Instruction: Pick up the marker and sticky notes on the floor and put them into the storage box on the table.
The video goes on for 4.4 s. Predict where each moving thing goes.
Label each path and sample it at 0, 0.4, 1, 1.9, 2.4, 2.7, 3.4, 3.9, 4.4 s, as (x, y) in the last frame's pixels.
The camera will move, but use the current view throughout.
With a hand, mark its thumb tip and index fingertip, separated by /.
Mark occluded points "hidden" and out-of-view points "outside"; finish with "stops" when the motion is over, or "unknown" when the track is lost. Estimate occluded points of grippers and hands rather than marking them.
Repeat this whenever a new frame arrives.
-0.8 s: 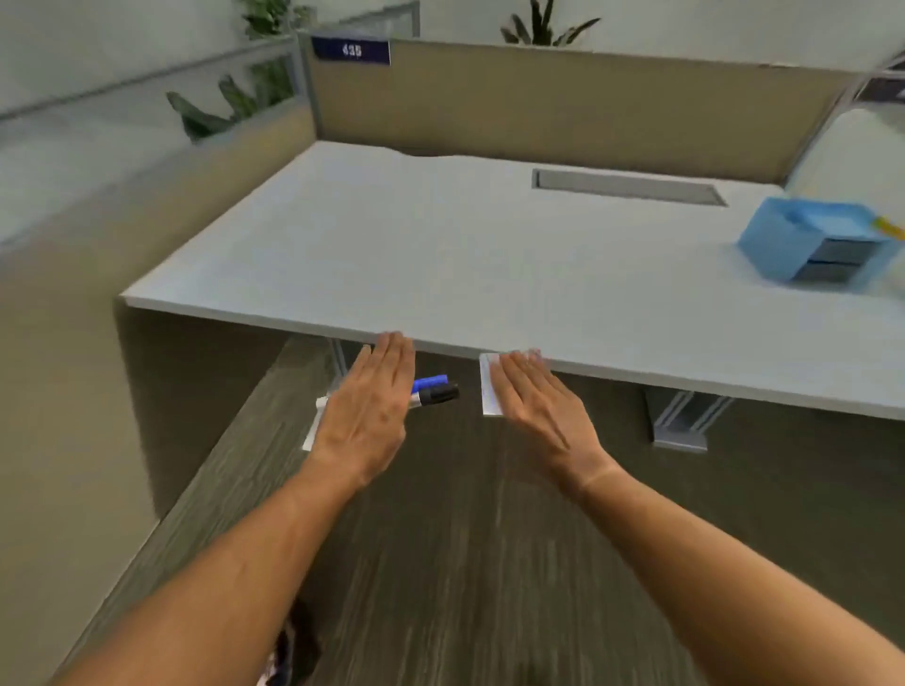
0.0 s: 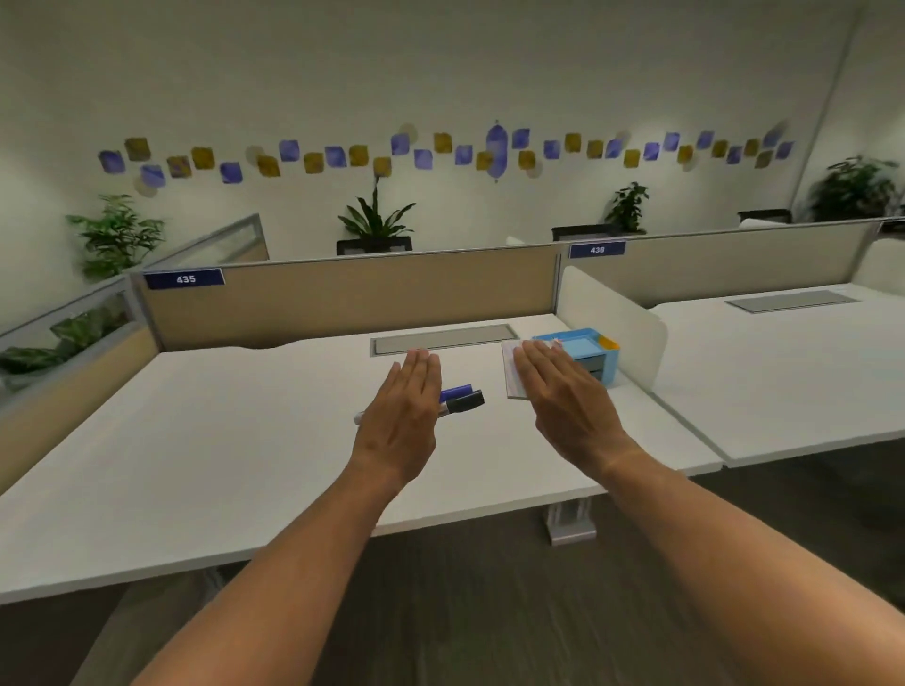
blue and black markers: (444, 403) (540, 361) (563, 320) (560, 314) (552, 323) (548, 322) (555, 311) stops
sticky note pad: (515, 371) (593, 339) (611, 314) (603, 309) (603, 334) (599, 338) hidden hidden hidden
left hand: (428, 403)/(434, 347) (522, 360)/(529, 315) (547, 319)/(556, 286) (549, 318)/(552, 290) (551, 327)/(545, 305) (549, 325)/(541, 306) (564, 309)/(560, 307) (564, 307)/(563, 308) (570, 313)/(569, 311)
right hand: (551, 402)/(530, 356) (626, 369)/(608, 329) (633, 331)/(621, 307) (617, 315)/(605, 303) (605, 333)/(608, 329) (599, 339)/(603, 336) (577, 335)/(580, 310) stops

